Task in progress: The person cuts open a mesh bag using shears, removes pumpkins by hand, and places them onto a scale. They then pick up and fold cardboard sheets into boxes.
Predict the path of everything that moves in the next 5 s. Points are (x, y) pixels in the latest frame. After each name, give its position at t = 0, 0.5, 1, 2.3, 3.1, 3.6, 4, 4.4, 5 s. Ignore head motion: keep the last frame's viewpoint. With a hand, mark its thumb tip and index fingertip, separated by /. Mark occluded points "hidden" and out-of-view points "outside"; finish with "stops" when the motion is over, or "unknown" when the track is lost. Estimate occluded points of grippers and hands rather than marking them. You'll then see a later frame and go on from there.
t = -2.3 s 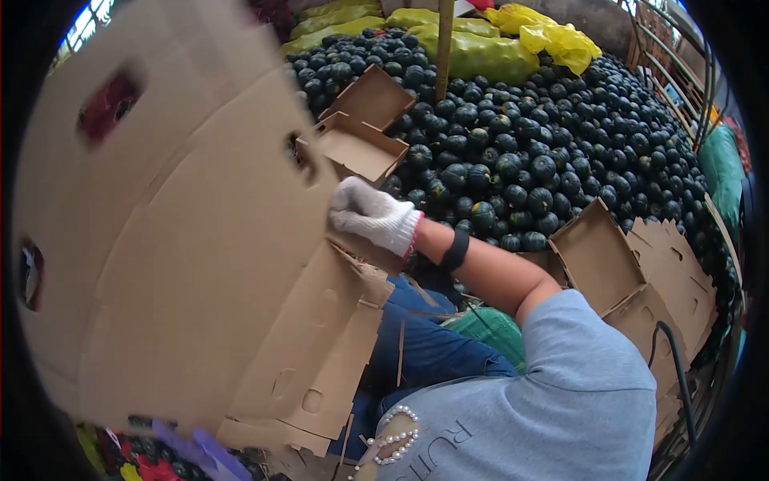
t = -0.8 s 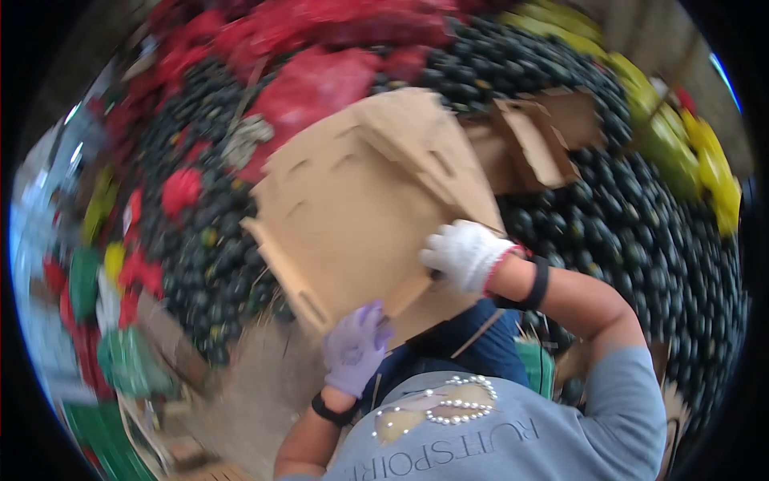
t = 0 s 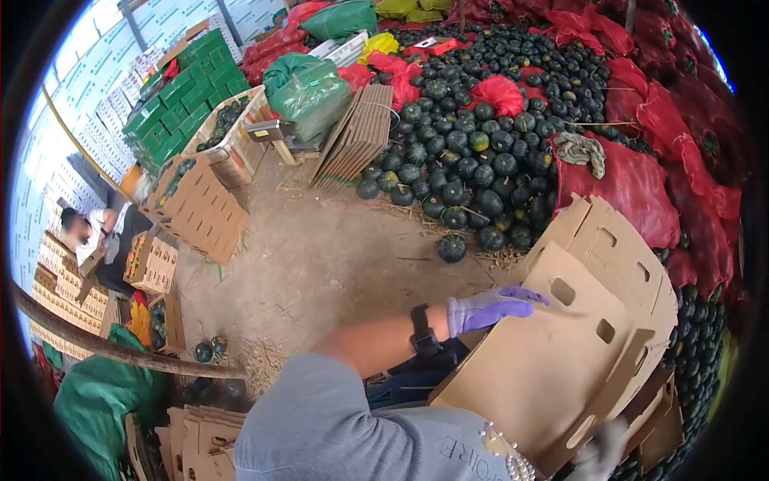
brown cardboard sheet folding into a tray box: (547, 373) (537, 387) (521, 398) (679, 421) stops
brown cardboard sheet folding into a tray box: (613, 259) (613, 259) (613, 259) (632, 340) (608, 382) (618, 363) (632, 387) (610, 462) (590, 467)
left hand: (534, 305)/(545, 295) (548, 314)/(561, 281) (530, 349)/(543, 333) (535, 271)/(541, 242) (451, 368)/(478, 361) (501, 392)/(521, 380) (566, 335)/(585, 295) (552, 305)/(568, 315) (528, 369)/(552, 349)
right hand: (567, 430)/(583, 408) (613, 405)/(637, 396) (577, 394)/(591, 380) (631, 417)/(635, 416) (550, 473)/(562, 467) (548, 434)/(560, 423) (538, 442)/(542, 434) (607, 434)/(622, 408) (579, 420)/(594, 410)

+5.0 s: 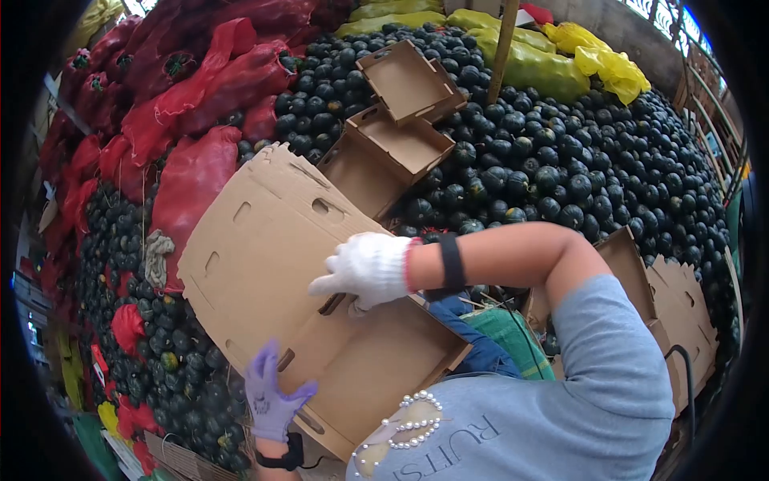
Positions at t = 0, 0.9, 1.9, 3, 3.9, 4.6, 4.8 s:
brown cardboard sheet folding into a tray box: (367, 367) (367, 100) stops
brown cardboard sheet folding into a tray box: (264, 247) (299, 286) (317, 309) (309, 170) (373, 369) (327, 278) (305, 136)
brown cardboard sheet folding into a tray box: hidden hidden hidden (289, 302) (289, 302) (289, 302) (289, 278)
left hand: (312, 382)/(286, 365) (227, 373)/(237, 357) (329, 417)/(317, 399) (236, 427)/(204, 381) (263, 403)/(262, 377) (233, 368)/(205, 351) (227, 372)/(234, 359)
right hand: (356, 309)/(344, 290) (337, 246)/(338, 211) (439, 330)/(416, 307) (375, 303)/(358, 283) (372, 285)/(360, 270) (370, 223)/(371, 218) (352, 208)/(359, 188)

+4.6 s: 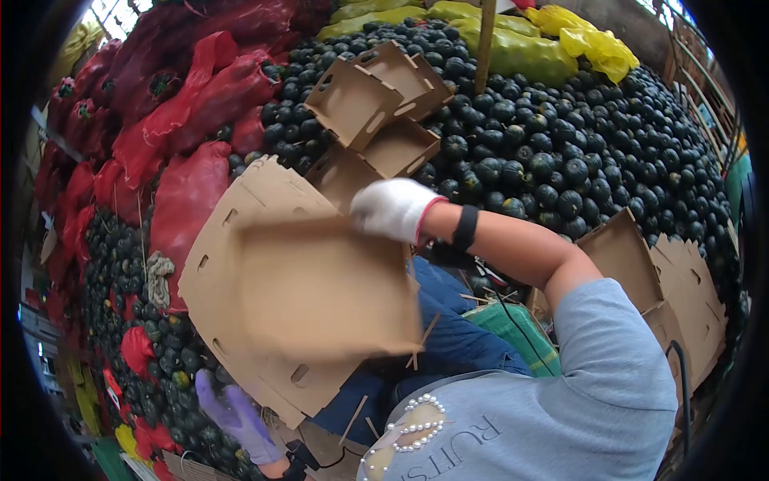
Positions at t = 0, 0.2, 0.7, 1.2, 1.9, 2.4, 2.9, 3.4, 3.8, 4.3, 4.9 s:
brown cardboard sheet folding into a tray box: (327, 286) (283, 145) stops
brown cardboard sheet folding into a tray box: (228, 271) (287, 292) (248, 285) (313, 322) (300, 306) (348, 362) (367, 373) (370, 373) (303, 169) (293, 111) (293, 111)
brown cardboard sheet folding into a tray box: hidden hidden hidden hidden hidden (274, 262) (274, 262) (274, 262) (274, 262) (273, 302) (302, 344)
left hand: (239, 387)/(210, 372) (235, 389)/(241, 375) (230, 415)/(200, 393) (302, 437)/(288, 421) (352, 399)/(339, 386) (266, 405)/(273, 383) (281, 395)/(274, 388) (306, 369)/(288, 365) (215, 397)/(195, 394) (245, 406)/(229, 390) (245, 439)/(228, 439)
right hand: (361, 231)/(362, 225) (341, 218)/(347, 195) (344, 228)/(335, 207) (419, 317)/(411, 298) (386, 344)/(378, 341) (383, 343)/(353, 316) (368, 290)/(347, 270) (347, 302)/(344, 301) (372, 183)/(372, 170) (334, 244)/(330, 228) (376, 279)/(371, 259)

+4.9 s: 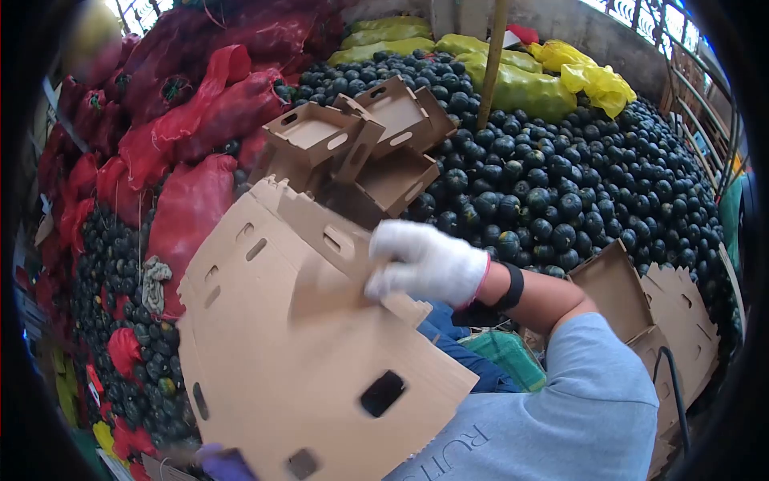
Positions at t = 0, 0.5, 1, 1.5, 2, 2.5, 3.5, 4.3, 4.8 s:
brown cardboard sheet folding into a tray box: (312, 355) (293, 316) (306, 325) (296, 328) (300, 356) (379, 366) (374, 153) (456, 118) (456, 118)
brown cardboard sheet folding into a tray box: hidden hidden hidden hidden hidden (236, 307) (236, 307) (240, 266) (297, 321)
left hand: (239, 448)/(222, 446) (299, 411)/(263, 395) (312, 422)/(282, 409) (318, 399)/(297, 383) (240, 426)/(223, 404) (255, 410)/(253, 396) (216, 411)/(193, 406) (217, 418)/(181, 402) (250, 421)/(228, 395)
right hand: (387, 297)/(381, 279) (375, 301)/(369, 289) (378, 314)/(364, 267) (359, 336)/(339, 325) (389, 381)/(369, 384) (362, 300)/(344, 276) (413, 201)/(411, 197) (339, 265)/(332, 229) (342, 278)/(346, 255)

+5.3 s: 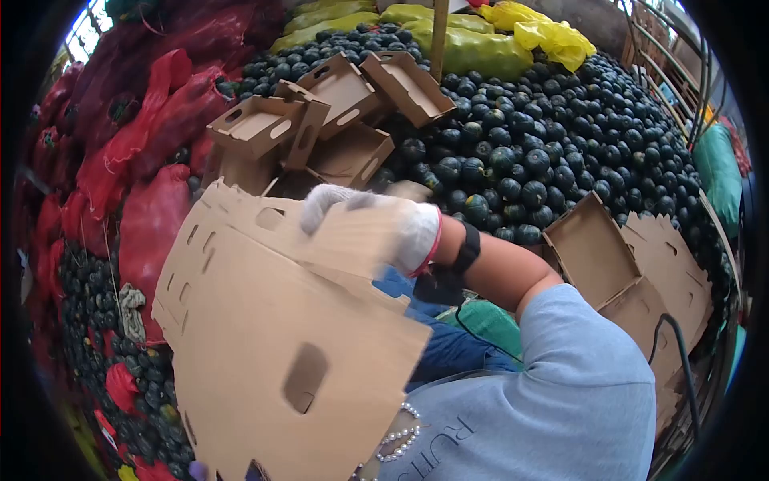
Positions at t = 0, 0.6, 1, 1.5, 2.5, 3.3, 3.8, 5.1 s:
brown cardboard sheet folding into a tray box: (288, 355) (260, 350) (273, 354) (294, 396) (349, 381) (354, 332) (348, 79) (348, 79)
brown cardboard sheet folding into a tray box: hidden hidden hidden (215, 312) (215, 312) (215, 312) (249, 337) (252, 378)
left hand: (226, 466)/(204, 450) (306, 429)/(268, 418) (345, 419)/(331, 413) (240, 444)/(228, 418) (240, 428)/(227, 414) (248, 414)/(211, 396) (243, 406)/(219, 409) (314, 431)/(278, 422)
right hand: (317, 245)/(307, 239) (351, 322)/(324, 302) (362, 361)/(357, 358) (387, 384)/(363, 383) (317, 290)/(304, 281) (336, 273)/(333, 264) (303, 295)/(290, 250) (349, 354)/(323, 343)

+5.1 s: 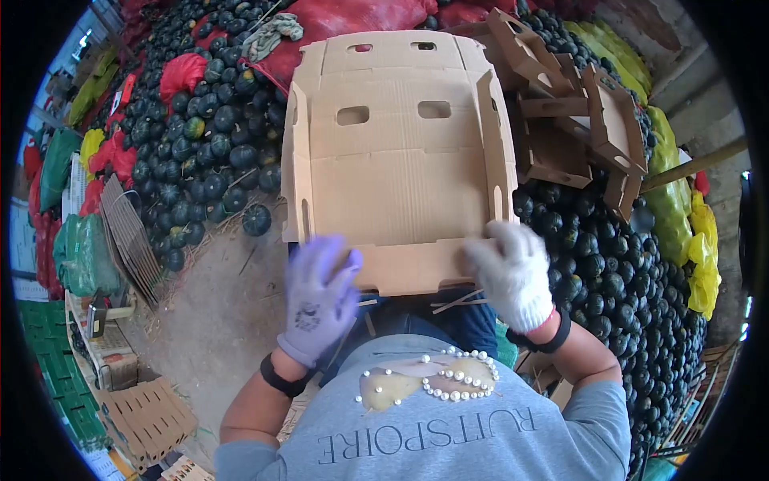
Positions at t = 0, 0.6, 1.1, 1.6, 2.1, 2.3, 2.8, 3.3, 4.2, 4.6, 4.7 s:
brown cardboard sheet folding into a tray box: (396, 192) (385, 261) (401, 277) (396, 297) (550, 90) (554, 83) (561, 65) (568, 49) stops
brown cardboard sheet folding into a tray box: (390, 54) (390, 54) (390, 54) (390, 54) (390, 54) (383, 137) (339, 142) (342, 225) (384, 200) (395, 258) (406, 253)
left hand: (349, 286)/(338, 244) (256, 234)/(260, 195) (296, 232)/(291, 203) (352, 250)/(348, 223) (276, 157)/(265, 137) (295, 161)/(299, 167) (244, 180)/(211, 161) (300, 271)/(291, 254) (387, 296)/(375, 283) (284, 237)/(291, 203) (292, 240)/(310, 216)
right hand: (473, 270)/(475, 241) (473, 338)/(456, 325) (512, 209)/(511, 179) (457, 229)/(450, 215) (578, 159)/(578, 149) (502, 158)/(515, 141) (558, 159)/(556, 136) (524, 255)/(525, 242) (453, 283)/(452, 271) (477, 322)/(461, 298) (506, 244)/(503, 207)

